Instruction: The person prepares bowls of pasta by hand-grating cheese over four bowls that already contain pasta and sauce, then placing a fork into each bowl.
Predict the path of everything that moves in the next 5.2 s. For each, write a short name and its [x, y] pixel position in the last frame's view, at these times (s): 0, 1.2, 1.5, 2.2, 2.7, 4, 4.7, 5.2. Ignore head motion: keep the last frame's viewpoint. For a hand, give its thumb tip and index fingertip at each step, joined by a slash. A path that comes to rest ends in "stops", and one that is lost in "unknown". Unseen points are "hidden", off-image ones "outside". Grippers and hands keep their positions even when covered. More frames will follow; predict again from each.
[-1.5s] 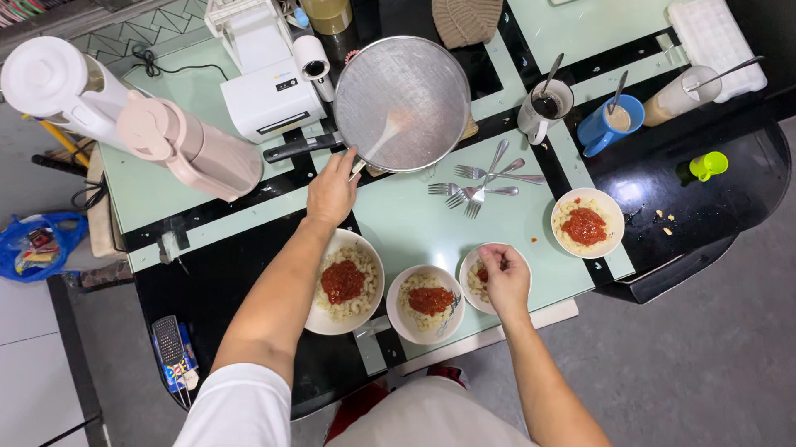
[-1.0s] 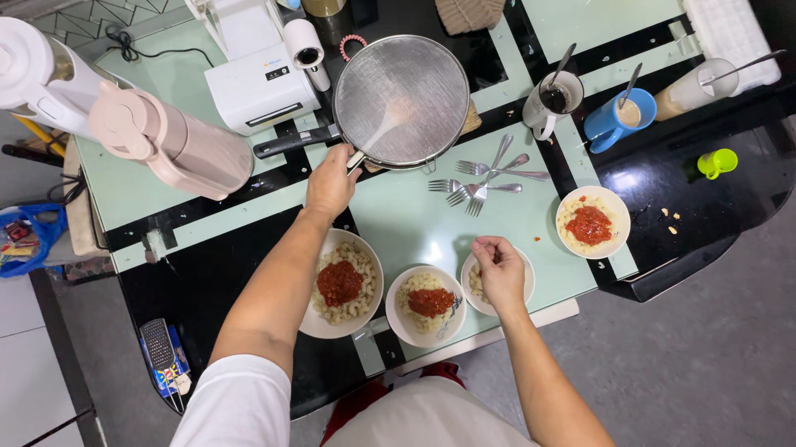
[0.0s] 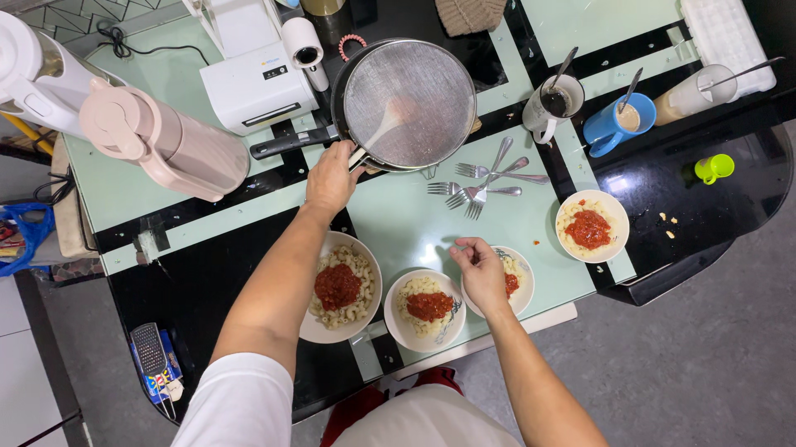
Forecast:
round metal mesh strainer: [409, 103] [401, 96] [396, 98] [399, 102] [399, 100] [400, 103] [389, 106] [389, 106]
left hand: [361, 171]/[351, 148] [341, 180]/[331, 155] [341, 178]/[328, 152] [349, 177]/[336, 150] [349, 176]/[335, 145] [328, 197]/[326, 166] [341, 204]/[326, 159] [452, 262]/[445, 219]
right hand: [452, 251]/[455, 246] [442, 212]/[453, 194] [418, 175]/[418, 180] [425, 187]/[422, 187] [424, 190]/[428, 185] [431, 223]/[448, 199] [436, 219]/[442, 207] [495, 197]/[488, 186]

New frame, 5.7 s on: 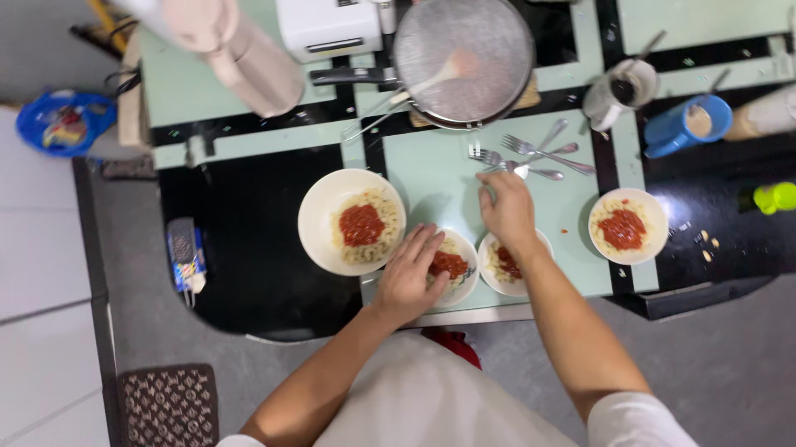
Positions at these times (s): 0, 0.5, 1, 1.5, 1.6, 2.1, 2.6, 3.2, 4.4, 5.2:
small metal hand grater: [183, 241] [183, 241] [210, 230] [257, 243] [243, 250] [206, 248] [178, 251] [173, 242] [146, 238] [228, 257]
blue Quezo cheese box: [188, 262] [188, 262] [223, 239] [273, 255] [261, 259] [222, 244] [195, 250] [184, 237] [154, 234] [221, 235]
foil-wrapped cheese block: hidden hidden hidden hidden hidden hidden hidden [230, 257] [237, 243] [265, 252]
left hand: [444, 274]/[439, 234] [298, 269]/[266, 238] [232, 247]/[183, 228] [274, 266]/[260, 235] [271, 269]/[266, 239] [227, 244]/[225, 231] [221, 265]/[203, 227] [197, 235]/[192, 222] [184, 231]/[166, 220] [256, 276]/[253, 249]
right hand: [485, 192]/[480, 178] [307, 279]/[301, 267] [304, 309]/[302, 294] [302, 267]/[281, 266] [301, 266]/[281, 266] [277, 258]/[281, 260] [256, 260]/[247, 241] [246, 256]/[241, 247] [241, 260]/[241, 234] [274, 262]/[271, 254]

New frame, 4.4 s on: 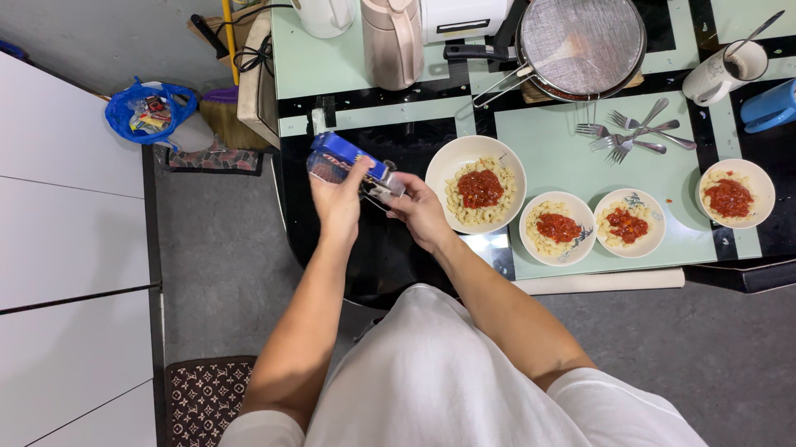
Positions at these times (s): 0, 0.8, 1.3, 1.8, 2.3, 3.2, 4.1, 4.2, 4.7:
small metal hand grater: [328, 169] [384, 197] [380, 213] [403, 218] [424, 225] [554, 269] [640, 240] [646, 234] [716, 215]
blue Quezo cheese box: [351, 158] [380, 177] stops
foil-wrapped cheese block: [389, 185] [426, 188] [412, 183] [443, 191] [485, 205] [631, 281] [655, 241] [657, 238] [736, 229]
left hand: [367, 161]/[345, 154] [412, 212]/[401, 192] [420, 206]/[392, 190] [432, 213]/[411, 192] [437, 221]/[441, 199] [528, 293]/[517, 256] [598, 266]/[579, 242] [603, 265]/[598, 251] [663, 241]/[666, 237]
right hand: [392, 201]/[392, 177] [437, 195]/[428, 190] [428, 191]/[412, 184] [441, 224]/[438, 171] [476, 228]/[471, 181] [609, 295]/[623, 258] [675, 252]/[660, 231] [674, 254]/[661, 225] [740, 236]/[751, 215]

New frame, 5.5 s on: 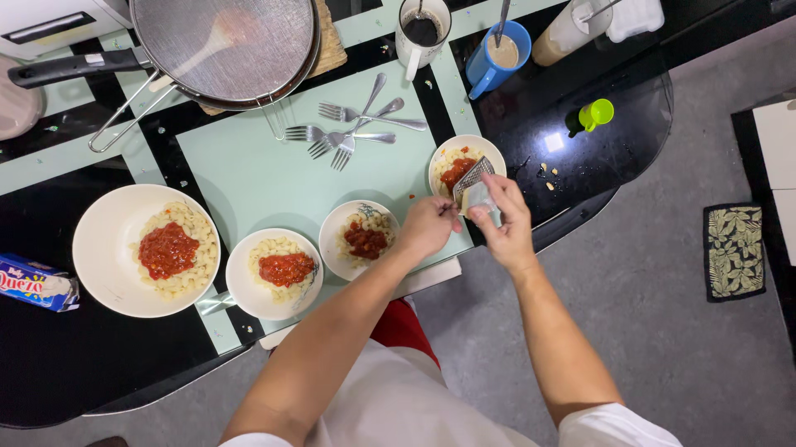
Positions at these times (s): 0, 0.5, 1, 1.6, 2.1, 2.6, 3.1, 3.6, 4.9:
foil-wrapped cheese block: [476, 197] [487, 177] [476, 182] [499, 165] [480, 191] [494, 191] [492, 187] [491, 187] [529, 209]
left hand: [455, 208]/[458, 216] [454, 209]/[458, 216] [452, 202]/[455, 205] [451, 201]/[453, 209] [452, 204]/[455, 212] [459, 210]/[460, 213] [460, 211]/[462, 218] [461, 210]/[461, 219] [461, 224]/[464, 223]
right hand: [477, 208]/[488, 175] [479, 183]/[492, 152] [474, 190]/[484, 157] [488, 174]/[505, 143] [487, 187]/[510, 158] [482, 200]/[504, 179] [482, 197]/[504, 180] [482, 193]/[497, 170] [558, 216]/[542, 199]

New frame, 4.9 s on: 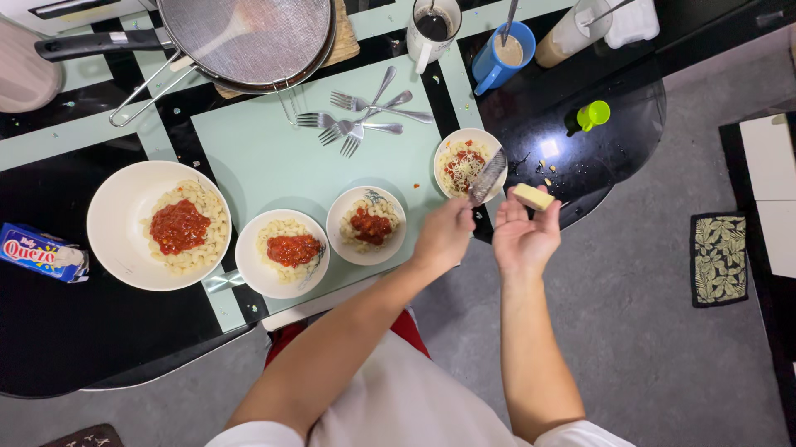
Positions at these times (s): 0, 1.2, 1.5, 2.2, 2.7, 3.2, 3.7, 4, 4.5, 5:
small metal hand grater: [488, 178] [363, 216] [367, 211] [370, 205] [359, 202] [347, 200] [346, 197] [369, 195] [353, 199] [351, 188]
foil-wrapped cheese block: [532, 197] [410, 250] [401, 259] [396, 257] [398, 255] [401, 244] [402, 241] stops
left hand: [468, 210]/[470, 209] [382, 268]/[371, 269] [393, 272]/[373, 259] [395, 263]/[375, 253] [394, 255]/[373, 253] [390, 246]/[372, 243] [392, 247]/[378, 237] [398, 251]/[375, 248] [390, 247]/[372, 243] [396, 245]/[378, 237]
right hand: [561, 204]/[545, 188] [437, 248]/[406, 244] [426, 252]/[390, 263] [412, 268]/[413, 263] [413, 267]/[416, 263] [432, 250]/[435, 242] [425, 241]/[420, 241] [424, 246]/[420, 244] [429, 254]/[423, 254] [431, 247]/[425, 249]

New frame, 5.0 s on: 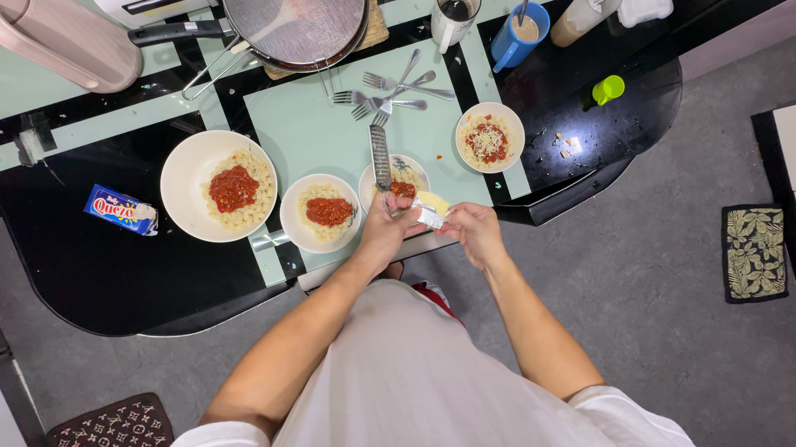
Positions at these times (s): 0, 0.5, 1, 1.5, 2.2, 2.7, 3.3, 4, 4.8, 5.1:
small metal hand grater: [379, 156] [372, 157] [387, 159] [377, 161] [398, 164] [397, 162] [411, 160] [392, 165] [402, 167] [386, 157]
foil-wrapped cheese block: [430, 209] [427, 202] [424, 195] [425, 190] [433, 202] [428, 209] [407, 225] [421, 221] [420, 229] [422, 220]
scrap of silver foil: hidden hidden hidden hidden hidden hidden [451, 200] [453, 188] [454, 179] [454, 179]
left hand: [419, 209]/[403, 203] [414, 203]/[396, 199] [423, 210]/[411, 194] [407, 198]/[400, 200] [410, 206]/[427, 193] [400, 195]/[425, 191] [395, 201]/[410, 204] [401, 199]/[422, 201] [410, 202]/[433, 211] [406, 196]/[415, 197]
right hand: [451, 215]/[446, 217] [455, 207]/[444, 200] [442, 202]/[437, 200] [460, 195]/[446, 185] [451, 201]/[435, 193] [456, 199]/[449, 196] [438, 199]/[435, 198] [450, 198]/[453, 184] [441, 246]/[426, 202] [435, 220]/[435, 202]

